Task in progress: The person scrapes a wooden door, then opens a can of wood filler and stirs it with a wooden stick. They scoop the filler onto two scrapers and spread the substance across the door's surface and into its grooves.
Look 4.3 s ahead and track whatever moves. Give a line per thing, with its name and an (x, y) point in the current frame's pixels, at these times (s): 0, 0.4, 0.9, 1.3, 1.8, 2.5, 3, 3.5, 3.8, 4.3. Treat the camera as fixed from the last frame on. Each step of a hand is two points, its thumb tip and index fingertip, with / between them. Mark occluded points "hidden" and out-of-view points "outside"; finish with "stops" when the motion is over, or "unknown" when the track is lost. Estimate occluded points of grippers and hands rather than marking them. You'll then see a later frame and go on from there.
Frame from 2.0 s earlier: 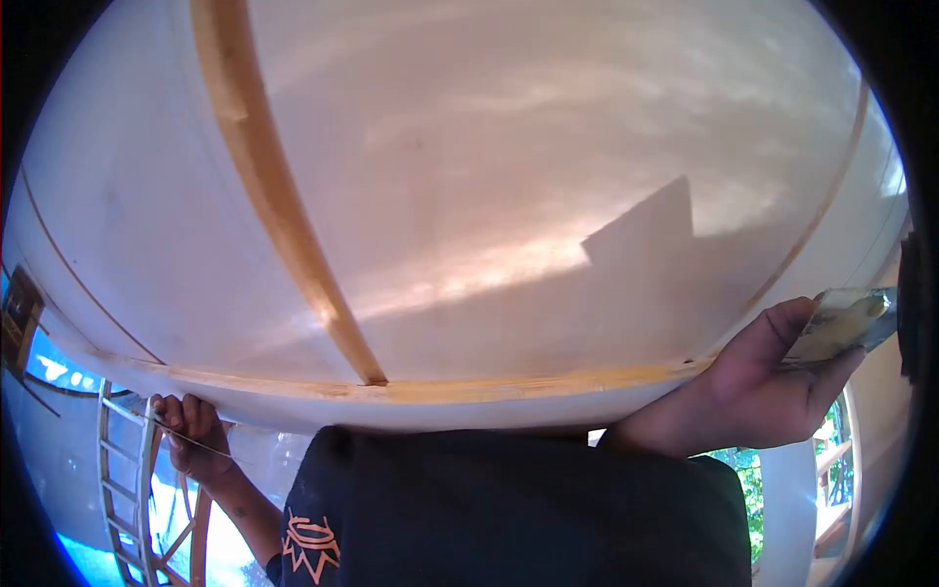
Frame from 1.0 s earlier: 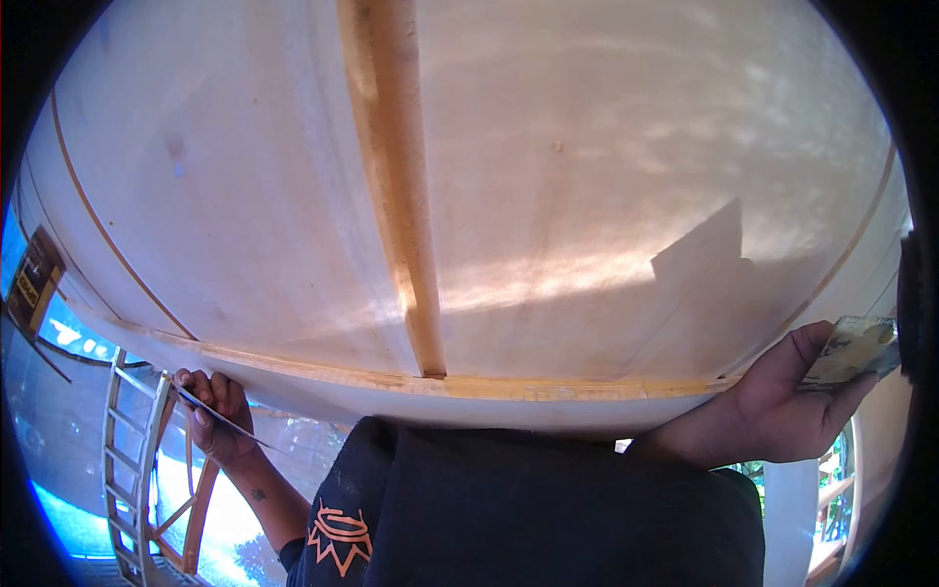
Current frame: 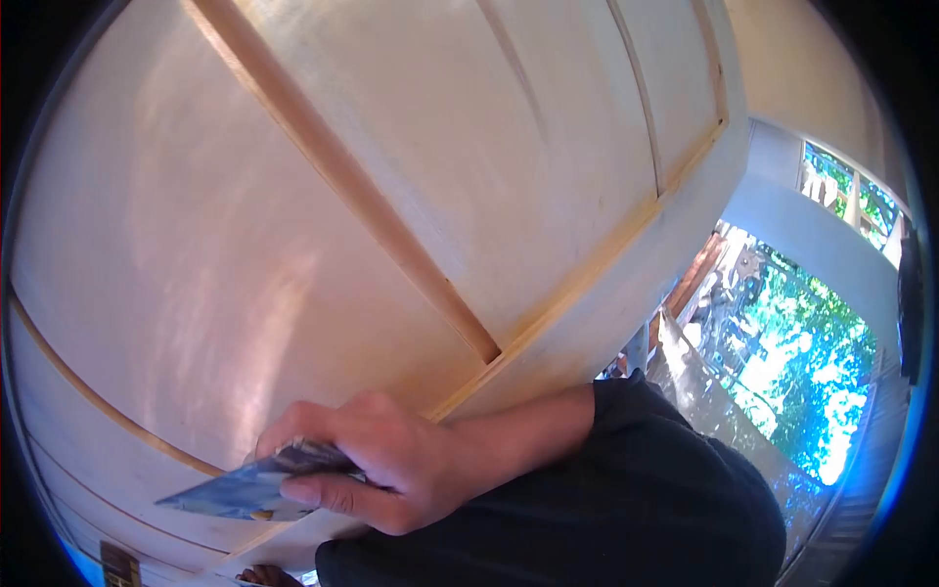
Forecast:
filler-stained metal scraper: (252, 489) (239, 468) (242, 470) (244, 467) (250, 467) (340, 381) (381, 312) (409, 296) (401, 283) (309, 335)
black scraper: hidden hidden hidden hidden hidden (267, 569) outside outside outside (264, 557)
left hand: (245, 557)/(234, 541) (233, 544)/(224, 528) (227, 526)/(219, 511) (217, 513)/(210, 497) (215, 506)/(208, 489) (264, 580)/(245, 558) outside/(248, 585) outside/(246, 585) outside outside/(242, 565)
right hand: (291, 488)/(271, 454) (285, 465)/(270, 425) (284, 471)/(268, 434) (290, 467)/(271, 432) (291, 471)/(274, 440) (340, 420)/(303, 367) (373, 362)/(355, 280) (408, 328)/(404, 252) (411, 338)/(409, 252) (301, 430)/(268, 370)

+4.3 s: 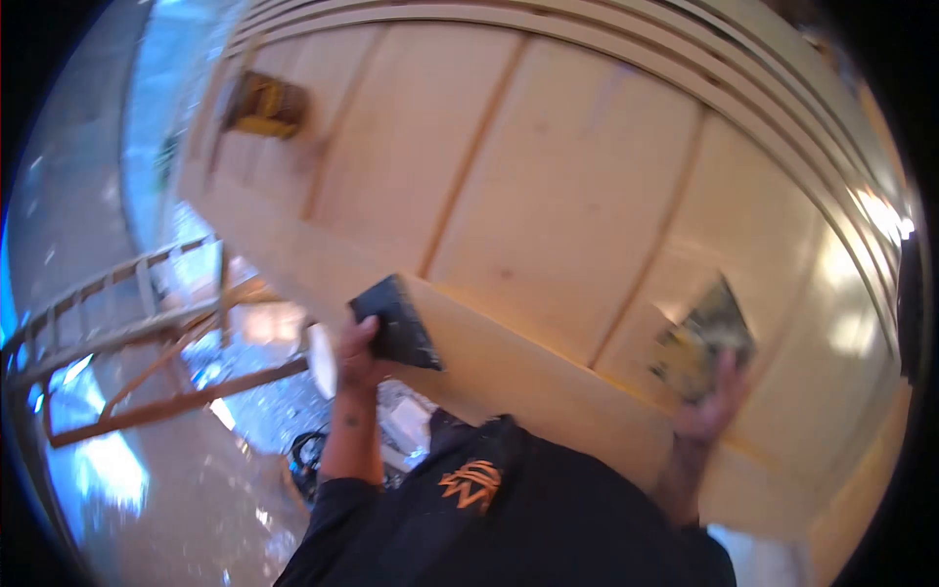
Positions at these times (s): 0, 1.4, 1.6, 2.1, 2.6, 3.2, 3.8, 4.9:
filler-stained metal scraper: (704, 345) (415, 364) (385, 348) (380, 354) (421, 382) (478, 323) (453, 331) (453, 331)
black scraper: (396, 323) (355, 277) (330, 326) (283, 309) (351, 283) (357, 292) stops
left hand: (365, 321)/(384, 294) (327, 314)/(315, 318) (294, 349)/(278, 375) (236, 326)/(260, 283) (309, 298)/(325, 255) (389, 383)/(407, 381) (374, 389)/(377, 383) (146, 534)/(89, 524)
right hand: (713, 360)/(721, 333) (371, 401)/(378, 362) (345, 388)/(351, 351) (334, 389)/(338, 355) (374, 415)/(378, 373) (489, 393)/(485, 353) unknown

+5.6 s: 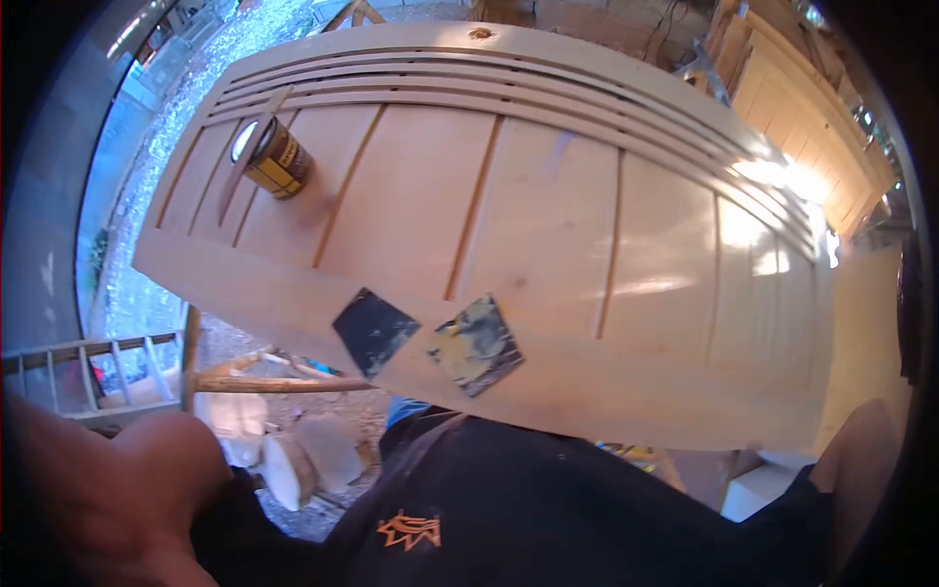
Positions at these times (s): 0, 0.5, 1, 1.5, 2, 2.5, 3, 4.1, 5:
filler-stained metal scraper: (475, 345) (475, 345) (475, 345) (475, 345) (475, 345) (475, 345) (472, 343) (473, 330) (399, 325)
wooden stirring stick: (249, 151) (257, 125) (256, 132) (252, 157) (233, 184) (239, 222) (266, 243) (198, 129) (236, 149)
round can lid: (246, 141) (246, 141) (246, 141) (250, 141) (247, 161) (227, 294) (271, 289) (291, 277) (291, 277)
left hand: outside (246, 142)/(237, 105) (213, 169)/(214, 147) (242, 162)/(252, 158) (223, 196)/(234, 186) (212, 288)/(238, 250) (274, 320)/(253, 262) (174, 131)/(165, 120) (233, 141)/(232, 128)

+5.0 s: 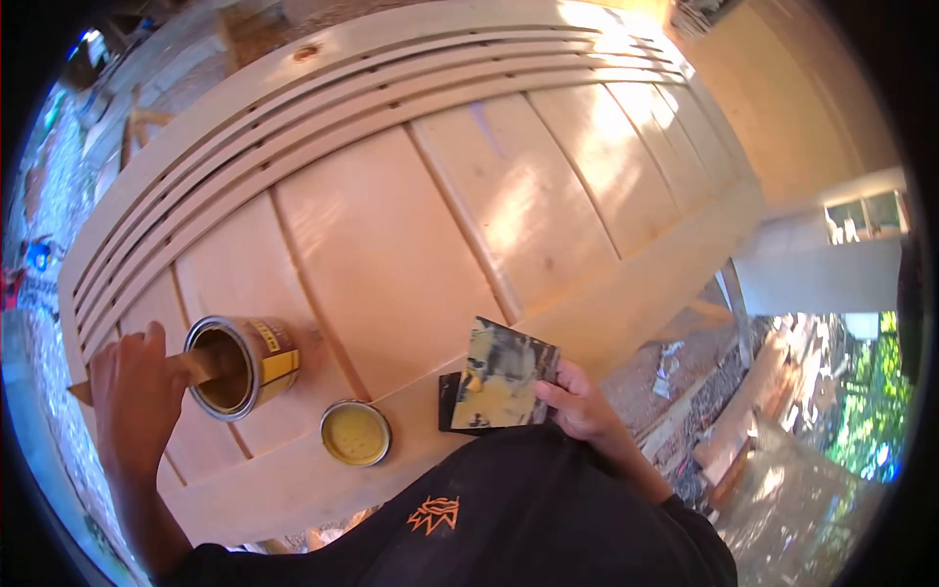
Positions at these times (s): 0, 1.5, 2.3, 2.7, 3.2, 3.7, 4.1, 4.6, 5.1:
filler-stained metal scraper: (505, 377) (494, 354) (484, 348) stops
wooden stirring stick: (169, 371) (191, 415) (178, 432) (148, 429) (137, 440) (134, 454) (135, 456) (186, 429) (175, 435)
left hand: (172, 372)/(157, 359) (180, 443)/(166, 444) (179, 486)/(158, 459) (155, 487)/(131, 461) (146, 500)/(121, 478) (146, 518)/(119, 496) (147, 517)/(121, 497) (197, 480)/(187, 457) (190, 493)/(181, 467)
right hand: (538, 387)/(517, 363) (521, 353)/(498, 332) (505, 364)/(479, 326) (501, 367)/(477, 331) stops

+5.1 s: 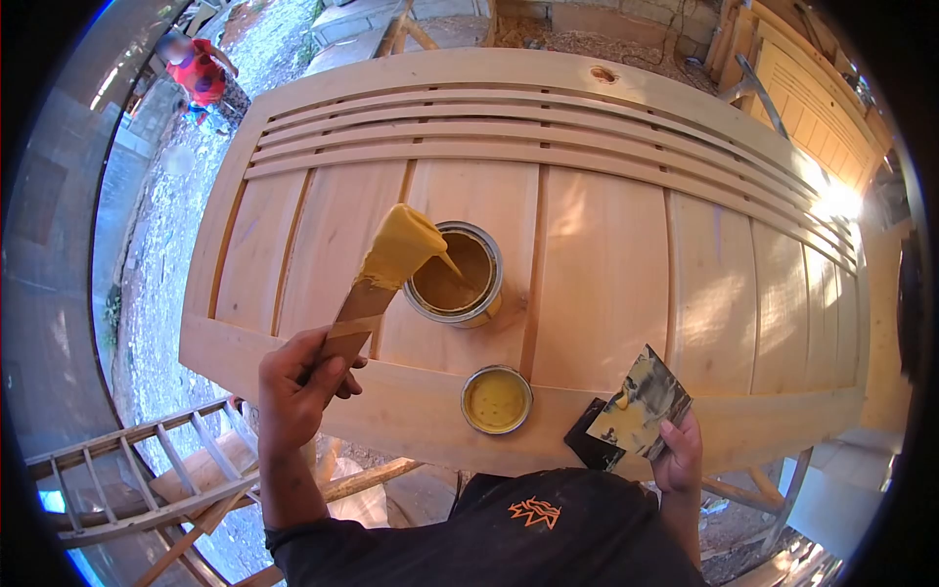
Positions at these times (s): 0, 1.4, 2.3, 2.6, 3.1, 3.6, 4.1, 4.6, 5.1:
filler-stained metal scraper: (640, 405) (640, 406) (640, 405) (641, 405) (642, 405) (642, 405) (641, 406) (642, 402) (600, 350)
wooden stirring stick: (367, 299) (368, 295) (385, 307) (367, 296) (368, 288) (388, 290) (402, 313) (388, 304) (429, 323)
left hand: (338, 357)/(344, 329) (336, 355)/(341, 331) (360, 352)/(352, 314) (339, 331)/(329, 304) (334, 320)/(329, 305) (362, 331)/(374, 321) (368, 343)/(395, 340) (366, 351)/(360, 318) (411, 374)/(420, 337)

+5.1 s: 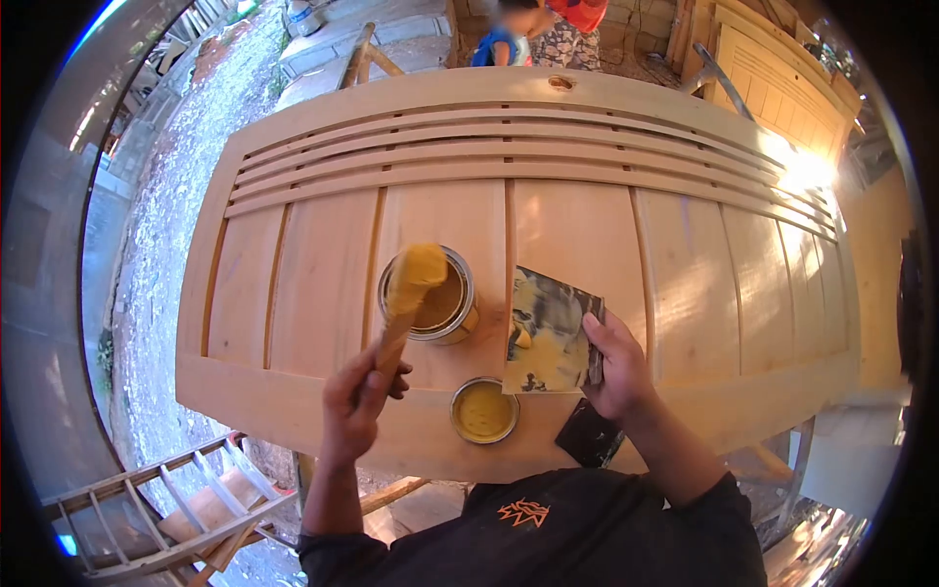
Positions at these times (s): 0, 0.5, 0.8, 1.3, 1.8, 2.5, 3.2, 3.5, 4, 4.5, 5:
filler-stained metal scraper: (553, 335) (528, 369) (526, 381) (514, 376) (501, 362) (519, 357) (543, 367) (526, 373) (528, 376) (527, 363) (532, 383)
wooden stirring stick: (396, 326) (450, 355) (421, 371) (393, 384) (375, 375) (375, 333) (462, 349) (439, 380) (408, 397) (417, 383) (448, 394)
left hand: (384, 372)/(390, 339) (410, 386)/(431, 359) (392, 411)/(410, 384) (361, 422)/(381, 398) (337, 415)/(359, 392) (346, 385)/(335, 342) (414, 395)/(403, 372) (393, 410)/(394, 393) (364, 429)/(364, 413) (409, 415)/(403, 395) (411, 407)/(433, 382)
right hand: (591, 315)/(561, 302) (562, 324)/(527, 316) (560, 336)/(522, 329) (543, 336)/(507, 330) (537, 320)/(504, 308) (553, 318)/(510, 310) (560, 320)/(522, 317) (552, 333)/(512, 325) (559, 336)/(521, 329) (563, 334)/(524, 324) (571, 343)/(535, 325)

